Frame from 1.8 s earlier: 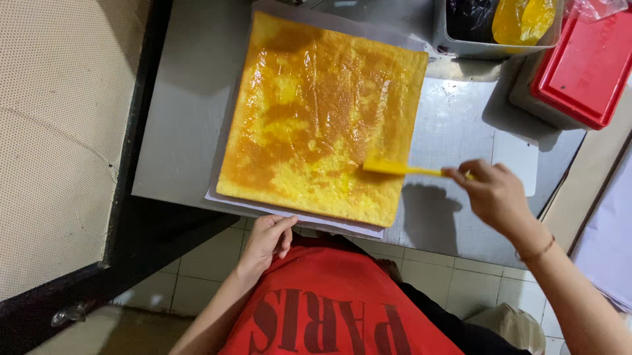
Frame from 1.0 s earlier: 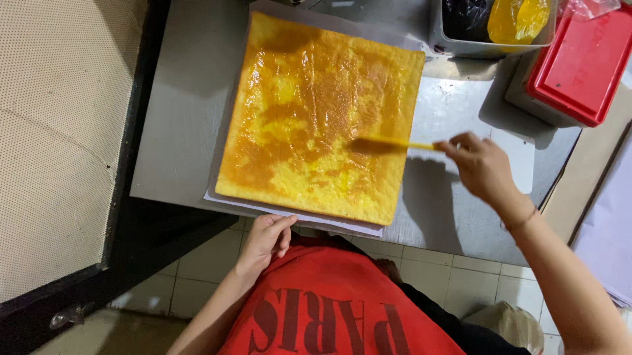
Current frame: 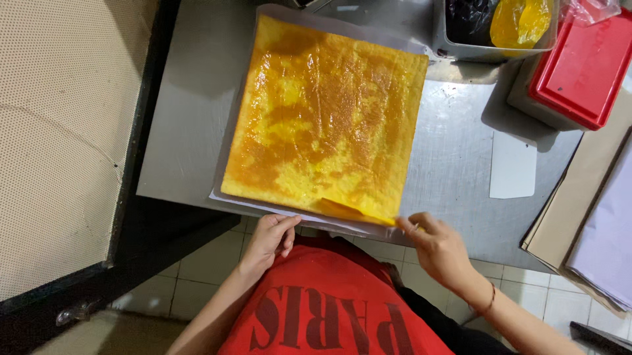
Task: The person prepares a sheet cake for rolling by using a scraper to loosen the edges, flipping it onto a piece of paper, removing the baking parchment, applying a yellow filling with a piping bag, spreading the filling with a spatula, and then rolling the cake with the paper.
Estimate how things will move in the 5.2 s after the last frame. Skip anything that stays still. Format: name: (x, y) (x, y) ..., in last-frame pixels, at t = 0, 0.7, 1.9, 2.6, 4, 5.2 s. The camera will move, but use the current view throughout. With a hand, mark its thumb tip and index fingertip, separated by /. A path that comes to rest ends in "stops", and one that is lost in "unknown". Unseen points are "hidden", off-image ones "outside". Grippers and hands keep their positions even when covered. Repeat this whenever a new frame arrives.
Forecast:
yellow spatula: (367, 217) (339, 205) (298, 51) (291, 200) (377, 119) (377, 114)
left hand: (302, 219)/(295, 238) (303, 218)/(297, 236) (286, 217)/(278, 237) (286, 218)/(286, 232) (290, 219)/(295, 223) (292, 219)/(290, 233)
right hand: (417, 234)/(396, 224) (383, 218)/(367, 213) (346, 72)/(333, 67) (341, 204)/(327, 197) (411, 146)/(405, 145) (414, 151)/(403, 149)

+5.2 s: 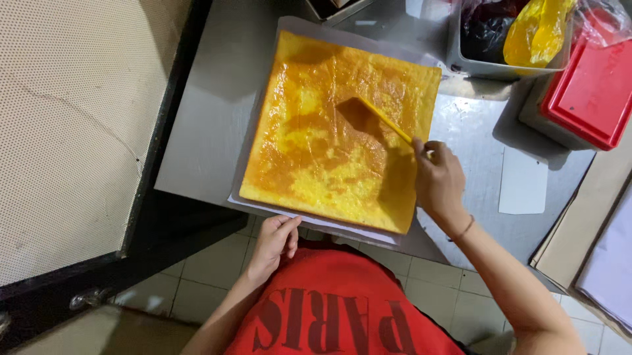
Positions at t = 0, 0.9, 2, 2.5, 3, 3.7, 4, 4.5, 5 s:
yellow spatula: (390, 123) (483, 42) (494, 47) stops
marbled sheet cake with yellow filling: (341, 133) (341, 133) (339, 133) (342, 133) (346, 126) (347, 127) (350, 123) (344, 123) (348, 118)
white rolling paper sheet: (337, 134) (337, 134) (333, 134) (338, 130) (336, 200) (354, 199) (349, 199) (338, 199) (339, 188)
left hand: (300, 222)/(298, 237) (302, 221)/(292, 241) (307, 232)/(305, 224) (316, 221)/(308, 221) (319, 199)/(312, 203) (317, 192)/(312, 192) (309, 195)/(294, 191) (267, 197)/(261, 202) (273, 179)/(263, 181)
right hand: (425, 162)/(413, 160) (508, 61)/(503, 72) (360, 232)/(359, 233) (365, 222)/(371, 226) (367, 207)/(372, 206) (413, 213)/(422, 220) (407, 206)/(421, 212) (412, 206)/(421, 211) (409, 191)/(423, 198)

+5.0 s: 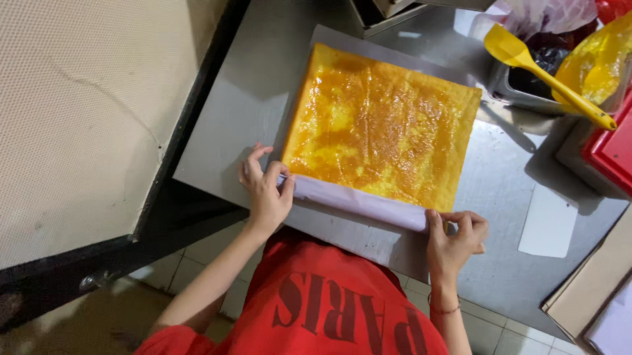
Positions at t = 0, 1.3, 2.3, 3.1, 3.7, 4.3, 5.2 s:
marbled sheet cake with yellow filling: (381, 132) (394, 99) (371, 168) (373, 149) (383, 127) (386, 133) (547, 166)
white rolling paper sheet: (360, 202) (379, 146) (362, 223) (380, 121) (382, 105) (385, 109) (502, 98)
left hand: (294, 183)/(285, 184) (308, 121)/(270, 79) (283, 191)/(294, 181) (310, 89)/(296, 103) (332, 154)/(351, 94) (371, 166)/(407, 111) (435, 207)/(455, 143)
right hand: (431, 214)/(446, 224) (455, 177)/(475, 175) (445, 229)/(442, 228) (403, 174)/(410, 168) (377, 162)/(383, 104) (396, 185)/(410, 168) (435, 180)/(540, 168)

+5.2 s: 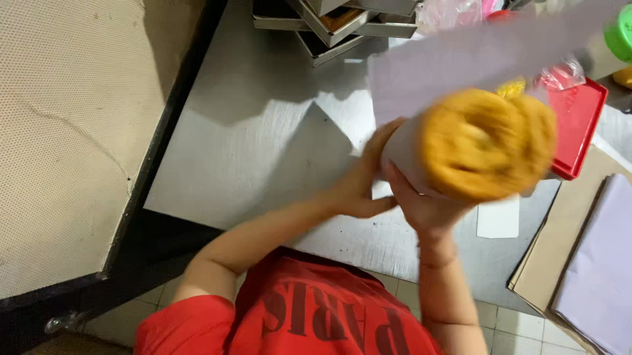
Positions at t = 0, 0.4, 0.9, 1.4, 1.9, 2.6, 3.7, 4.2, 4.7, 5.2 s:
marbled sheet cake with yellow filling: (472, 148) (384, 178) (383, 168) (382, 165) (379, 148) (384, 142) (357, 202) (357, 209) (354, 205) (351, 199)
white rolling paper sheet: (434, 104) (391, 149) (379, 153) (370, 198) (370, 198) (371, 196) (362, 194) (360, 203) (359, 185) (365, 175)
left hand: (394, 199)/(398, 139) (253, 127)/(308, 115) (235, 126)/(255, 80) (326, 204)/(344, 147) (329, 169)/(355, 112) (280, 237)/(305, 236) (378, 209)/(377, 170) (380, 211)/(365, 181) (358, 215)/(367, 190) (336, 233)/(352, 229)
right hand: (387, 174)/(464, 148) (337, 186)/(333, 154) (358, 197)/(367, 162) (404, 207)/(410, 157) (419, 184)/(415, 132) (411, 278)/(396, 256) (408, 157)/(411, 152) (373, 165)/(377, 158) (400, 148)/(403, 151) (375, 209)/(391, 187)

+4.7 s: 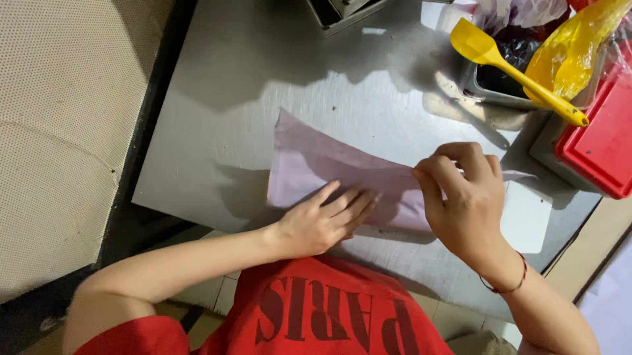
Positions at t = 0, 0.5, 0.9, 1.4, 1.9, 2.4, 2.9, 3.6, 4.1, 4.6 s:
marbled sheet cake with yellow filling: (359, 212) (355, 211) (368, 227) (372, 215) (370, 206) (364, 203) (366, 203) hidden hidden hidden
white rolling paper sheet: (367, 185) (375, 176) (387, 167) (369, 174) (370, 167) (366, 165) (368, 165) (368, 165) (357, 207) (362, 202)
left hand: (360, 236)/(373, 211) (333, 261)/(351, 256) (353, 170)/(378, 189) (353, 167)/(371, 176) (327, 253)/(333, 209) (331, 241)/(338, 206) (320, 225)/(337, 198) (309, 216)/(323, 173) (306, 253)/(293, 197) (311, 228)/(323, 179)
right hand: (418, 169)/(421, 175) (379, 240)/(401, 215) (377, 276)/(384, 274) (368, 205)/(388, 204) (371, 192)/(389, 190) (383, 244)/(399, 199) (339, 237)/(346, 208) (407, 225)/(418, 179) (395, 269)/(405, 222) (403, 236)/(413, 211)

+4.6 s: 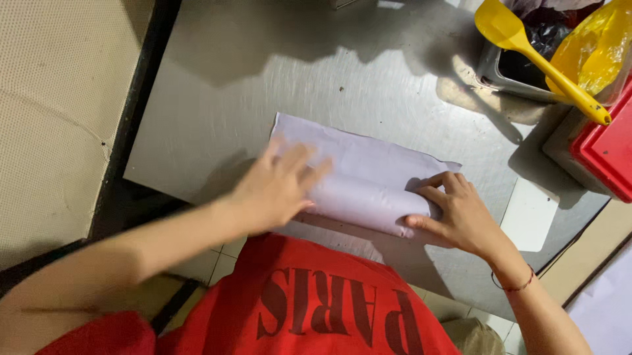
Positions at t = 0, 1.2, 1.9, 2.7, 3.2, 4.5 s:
white rolling paper sheet: (363, 187) (353, 208) (346, 206) (353, 202) (356, 200) (514, 211)
left hand: (311, 213)/(326, 162) (285, 241)/(262, 180) (305, 217)/(337, 199) (288, 216)/(326, 184) (283, 200)/(325, 172) (451, 184)/(507, 179)
right hand: (406, 225)/(417, 200) (398, 250)/(412, 236) (383, 249)/(406, 232) (367, 237)/(370, 206) (383, 236)/(392, 204) (530, 258)/(559, 228)

